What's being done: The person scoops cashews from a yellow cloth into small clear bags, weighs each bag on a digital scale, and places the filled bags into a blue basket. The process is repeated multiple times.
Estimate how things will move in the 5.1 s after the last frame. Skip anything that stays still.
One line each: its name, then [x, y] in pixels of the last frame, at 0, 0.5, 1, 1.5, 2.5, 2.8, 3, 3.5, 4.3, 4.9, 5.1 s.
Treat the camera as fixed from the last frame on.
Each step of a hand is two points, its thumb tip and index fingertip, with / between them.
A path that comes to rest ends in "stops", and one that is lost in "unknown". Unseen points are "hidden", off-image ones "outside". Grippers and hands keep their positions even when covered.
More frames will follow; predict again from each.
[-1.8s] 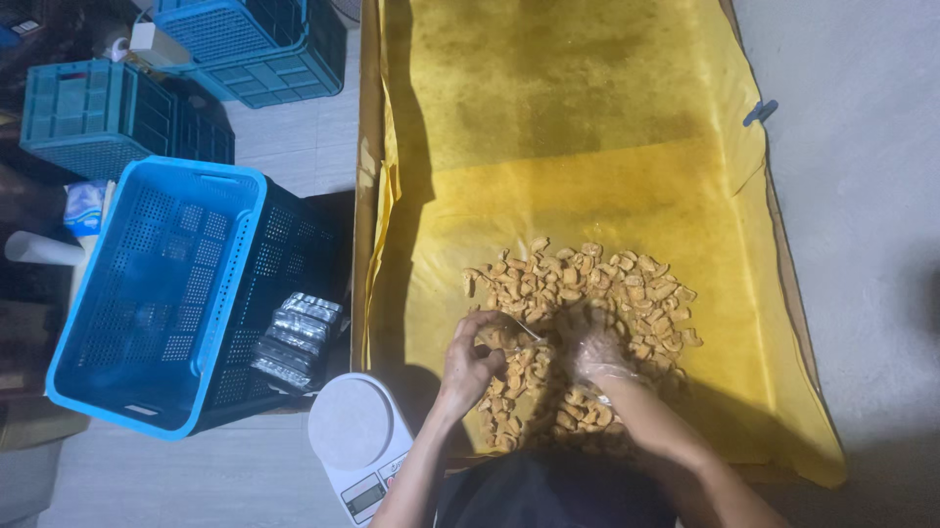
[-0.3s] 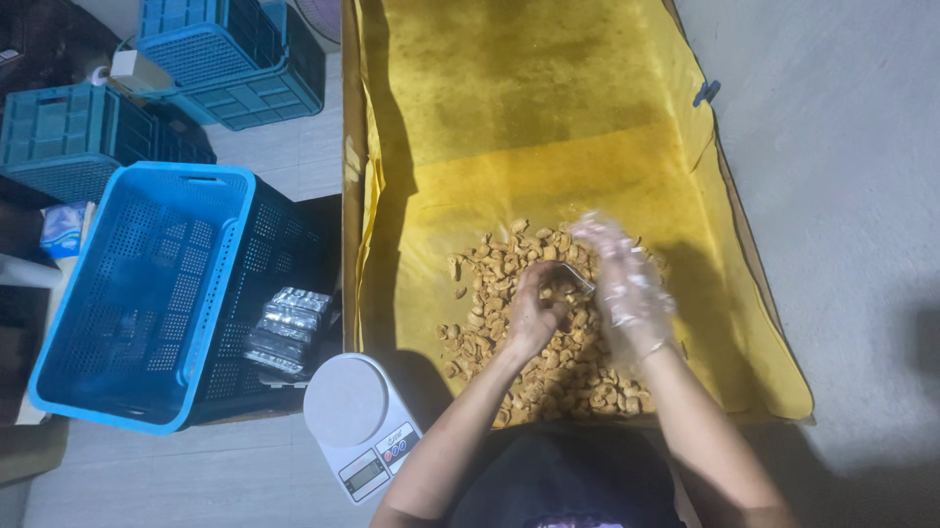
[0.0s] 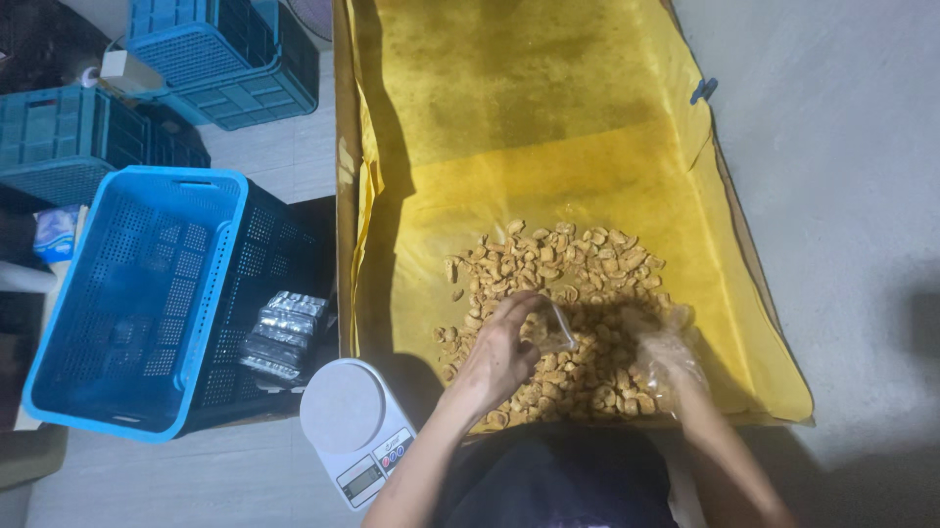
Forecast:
clear plastic pouch with silver back: [545, 329] [506, 307] [530, 304] [533, 301] [521, 313] [529, 303] [523, 305] [479, 334] [265, 442] [234, 458] [234, 458]
left hand: [528, 346]/[541, 302] [506, 320]/[500, 281] [526, 320]/[525, 272] [533, 316]/[523, 272] [509, 319]/[520, 280] [523, 307]/[523, 278] [519, 319]/[520, 285] [466, 349]/[466, 311] [228, 471]/[207, 434] [178, 483]/[185, 493] [247, 484]/[190, 442]
right hand: [622, 310]/[663, 295] [572, 352]/[586, 330] [569, 277]/[573, 257] [539, 287]/[530, 276] [601, 300]/[601, 283] [562, 267]/[552, 245] [603, 250]/[594, 240] [605, 352]/[603, 333] [511, 330]/[503, 307] [452, 338]/[455, 321] [453, 342]/[454, 322]

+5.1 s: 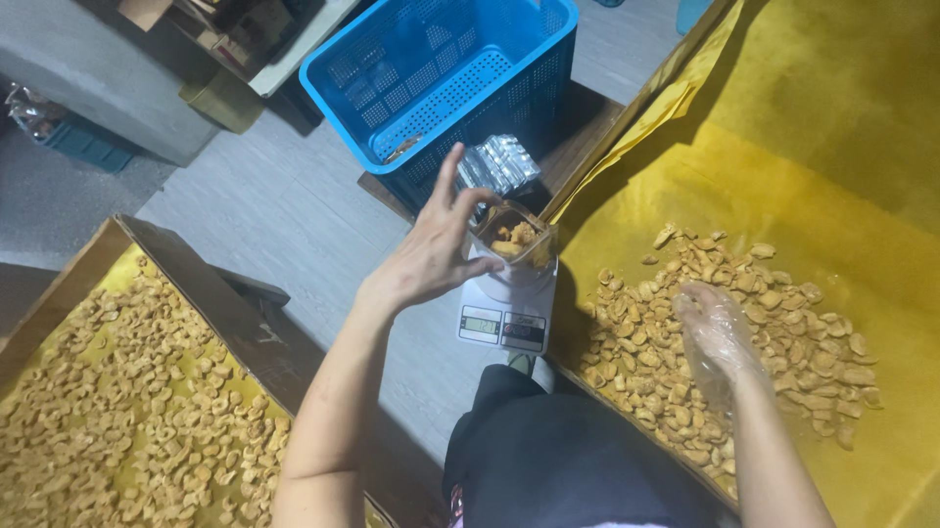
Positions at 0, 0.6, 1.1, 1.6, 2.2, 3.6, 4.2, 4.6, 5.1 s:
clear plastic pouch with silver back: [517, 242] [608, 239] [716, 367] [708, 373] [692, 362] [640, 313] [432, 113] [407, 106] [447, 169]
left hand: [499, 270]/[491, 204] [594, 164]/[573, 166] [745, 300]/[717, 284] [730, 298]/[727, 292] [732, 276]/[732, 267] [635, 243]/[634, 253] [421, 72]/[442, 57] [412, 66]/[420, 48] [444, 154]/[452, 142]
right hand: [674, 302]/[681, 287] [709, 261]/[703, 238] [851, 305]/[776, 267] [780, 310]/[759, 284] [762, 299]/[743, 281] [703, 249]/[676, 245] [466, 60]/[449, 50] [436, 55]/[425, 44] [457, 137]/[453, 128]

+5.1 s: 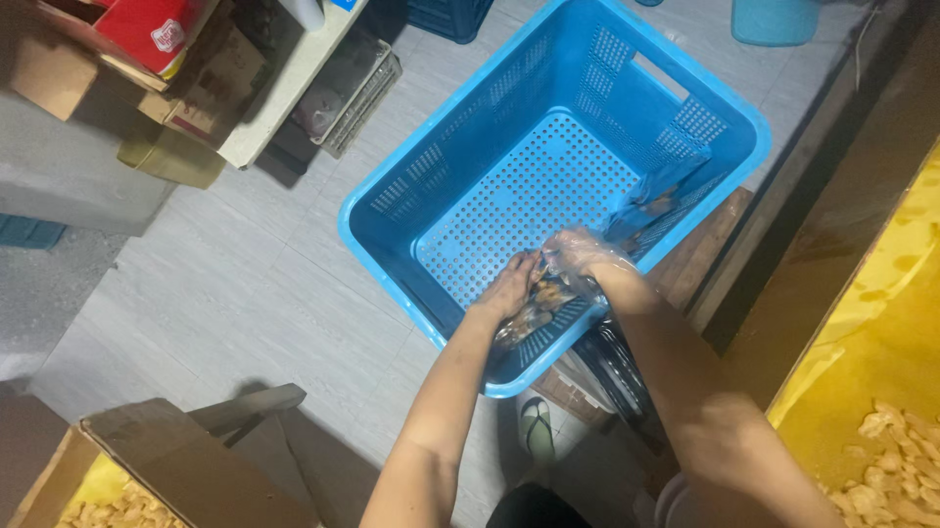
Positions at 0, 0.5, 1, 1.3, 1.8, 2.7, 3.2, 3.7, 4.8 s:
clear plastic pouch with silver back: [540, 298] [532, 280] stops
clear plastic pouch with silver back: hidden hidden [562, 366] [576, 385] outside outside outside outside outside
left hand: [533, 275]/[538, 253] [592, 367]/[575, 394] [559, 378]/[568, 382] [593, 406]/[589, 413] outside outside outside outside outside
right hand: [555, 260]/[545, 244] [697, 269]/[686, 252] [774, 405]/[761, 384] [898, 470]/[866, 443] outside outside outside outside outside

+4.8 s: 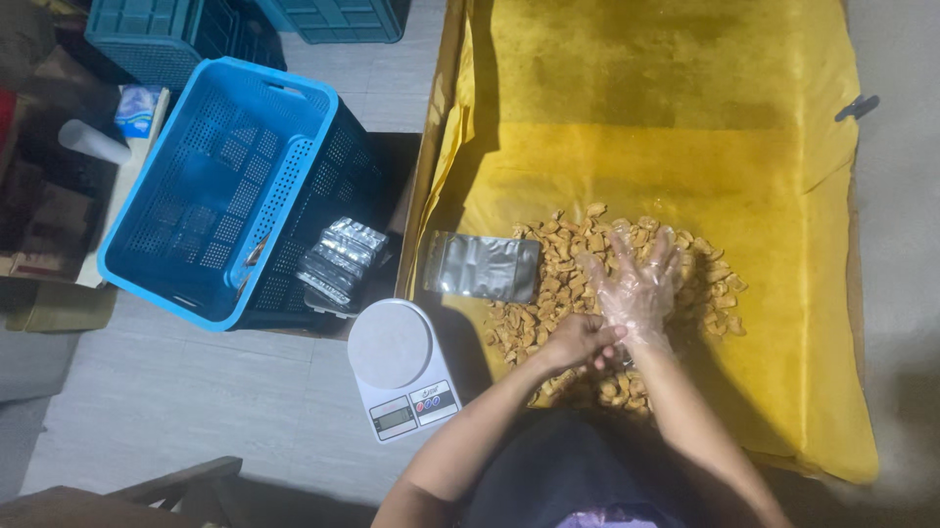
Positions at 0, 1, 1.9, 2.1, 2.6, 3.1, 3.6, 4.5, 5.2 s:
clear plastic pouch with silver back: [482, 267] [484, 251] [546, 205] [584, 227] [631, 255] [605, 244] [580, 245] [588, 255] [588, 255]
left hand: [622, 331]/[612, 348] [437, 244]/[440, 258] [505, 224]/[508, 214] [578, 252]/[576, 253] [626, 285]/[623, 284] [609, 276]/[607, 275] [589, 278]/[581, 277] [593, 287]/[582, 273] [582, 279]/[586, 270]
right hand: [585, 261]/[615, 230] [658, 310]/[636, 278] [620, 270]/[625, 249] [620, 272]/[619, 245] [644, 278]/[641, 274] [625, 275]/[609, 270] [593, 270]/[583, 267] stops

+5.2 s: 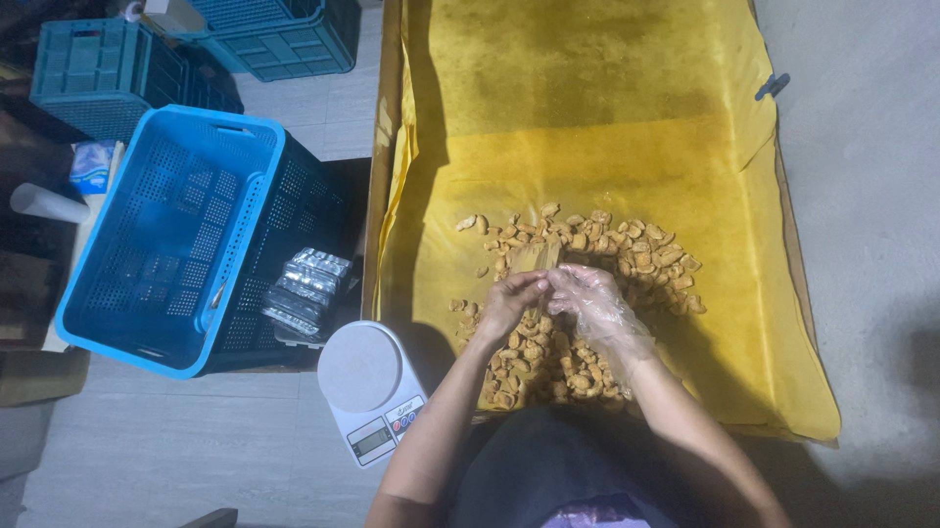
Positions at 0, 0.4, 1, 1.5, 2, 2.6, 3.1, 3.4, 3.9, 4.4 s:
clear plastic pouch with silver back: [536, 263] [532, 263] [532, 262] [529, 264] [542, 248] [560, 270] [547, 269] stops
left hand: [543, 285]/[547, 275] [537, 290]/[540, 273] [537, 294]/[540, 287] [529, 296]/[536, 260] [539, 282]/[521, 247] [481, 269]/[474, 253] [497, 260]/[496, 257] [498, 260]/[496, 269] [490, 260]/[489, 250] [490, 266]/[483, 254]
right hand: [550, 273]/[543, 273] [553, 277]/[551, 267] [550, 281]/[545, 294] [557, 258]/[549, 262] [544, 275]/[544, 245] [622, 283]/[615, 265] [593, 277]/[579, 272] [595, 283]/[576, 265] [593, 278]/[584, 270] [593, 284]/[581, 278]

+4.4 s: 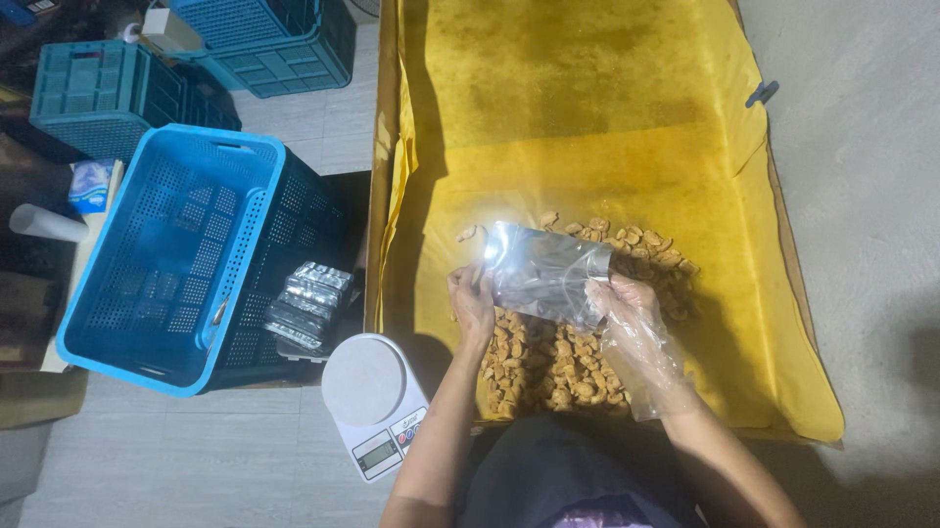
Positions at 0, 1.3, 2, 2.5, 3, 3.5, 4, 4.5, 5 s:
clear plastic pouch with silver back: [546, 273] [554, 274] [547, 282] [573, 278] [528, 259] [354, 246] [363, 257] [397, 276] [438, 287]
pile of cashews: [577, 320] [577, 320] [577, 320] [577, 320] [577, 320] [528, 275] [553, 288] [577, 303] [576, 304]
left hand: [488, 275]/[481, 262] [487, 261]/[492, 259] [494, 271]/[495, 277] [482, 264]/[495, 269] [526, 281]/[529, 282] [335, 278]/[326, 236] [331, 297]/[325, 255] [360, 313]/[360, 269] [403, 315]/[408, 276]
right hand: [591, 291]/[578, 286] [602, 286]/[588, 276] [595, 300]/[576, 300] [664, 285]/[641, 281] [541, 283]/[530, 265] [449, 211]/[453, 185] [481, 310]/[469, 286] [443, 374]/[437, 337] [540, 351]/[540, 311]

